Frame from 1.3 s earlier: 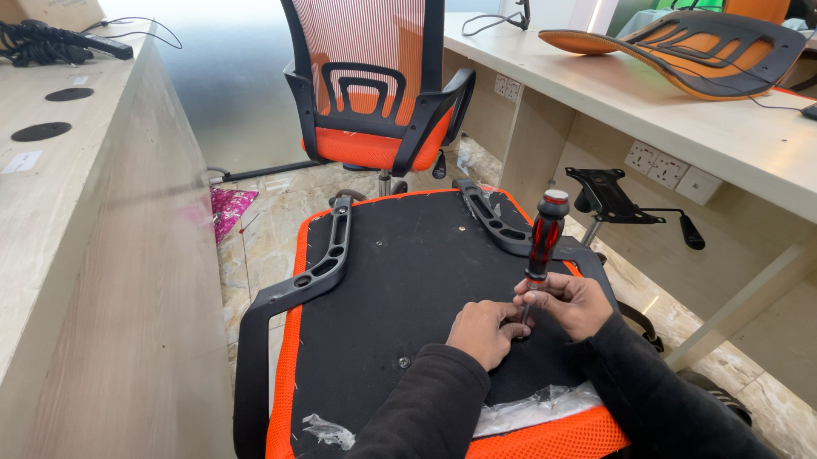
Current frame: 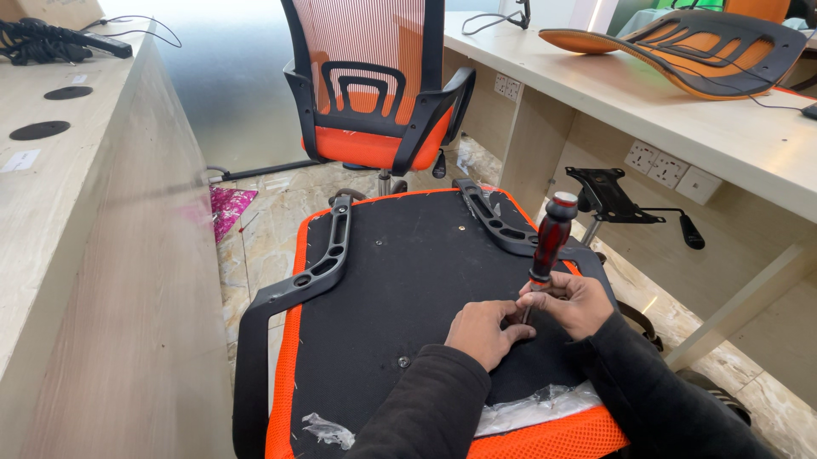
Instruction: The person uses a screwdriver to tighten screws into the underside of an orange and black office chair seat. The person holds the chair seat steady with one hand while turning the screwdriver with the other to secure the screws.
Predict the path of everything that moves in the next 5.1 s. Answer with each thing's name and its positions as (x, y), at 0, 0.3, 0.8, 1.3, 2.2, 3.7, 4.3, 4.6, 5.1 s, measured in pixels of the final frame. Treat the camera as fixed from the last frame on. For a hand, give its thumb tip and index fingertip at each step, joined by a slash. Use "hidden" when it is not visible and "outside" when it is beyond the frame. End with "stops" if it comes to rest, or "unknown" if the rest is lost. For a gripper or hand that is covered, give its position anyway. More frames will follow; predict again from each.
red and black screwdriver: (545, 256) (547, 258) (541, 258) (542, 257) (541, 257) (540, 256) (542, 250) (537, 249) (521, 249)
left hand: (530, 332)/(523, 323) (528, 331)/(524, 322) (527, 333)/(526, 328) (525, 333)/(527, 327) (526, 336)/(524, 328) (527, 335)/(521, 325) (521, 335)/(515, 325) (430, 343)/(435, 327) (405, 362)/(407, 356)
right hand: (530, 299)/(526, 293) (530, 300)/(524, 292) (526, 302)/(522, 297) (527, 300)/(523, 293) (528, 298)/(521, 293) (526, 302)/(525, 295) (523, 303)/(521, 296) (520, 311)/(521, 302) (500, 313)/(495, 309)

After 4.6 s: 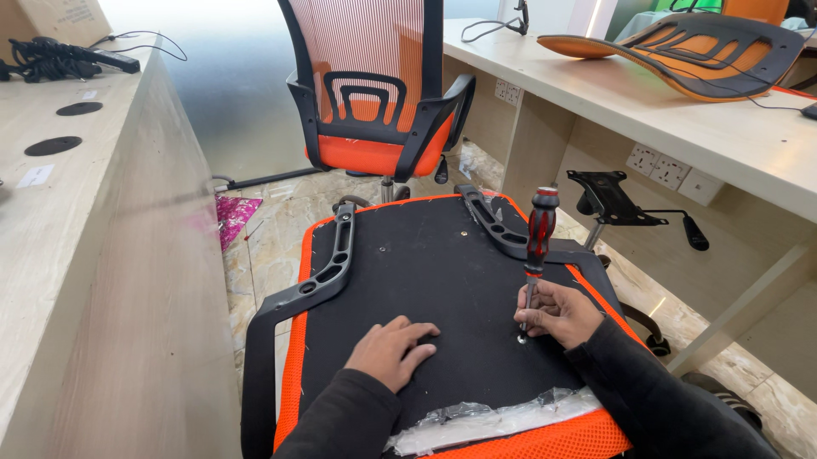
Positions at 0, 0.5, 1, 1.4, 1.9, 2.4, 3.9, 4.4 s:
red and black screwdriver: (536, 252) (519, 253) (409, 280) (415, 285) (401, 290) (403, 286) (377, 295) (384, 292)
left hand: (431, 347)/(436, 331) (407, 367)/(409, 361) (369, 332)/(375, 340) (377, 340)/(374, 340) (386, 369)/(390, 357) (410, 366)/(409, 354) (418, 370)/(411, 368) (422, 371)/(392, 374)
right hand: (521, 314)/(521, 306) (500, 316)/(495, 313) (405, 340)/(402, 341) (410, 338)/(405, 339) (401, 345)/(399, 344) (407, 293)/(391, 304) (386, 321)/(380, 302) (381, 333)/(380, 320)

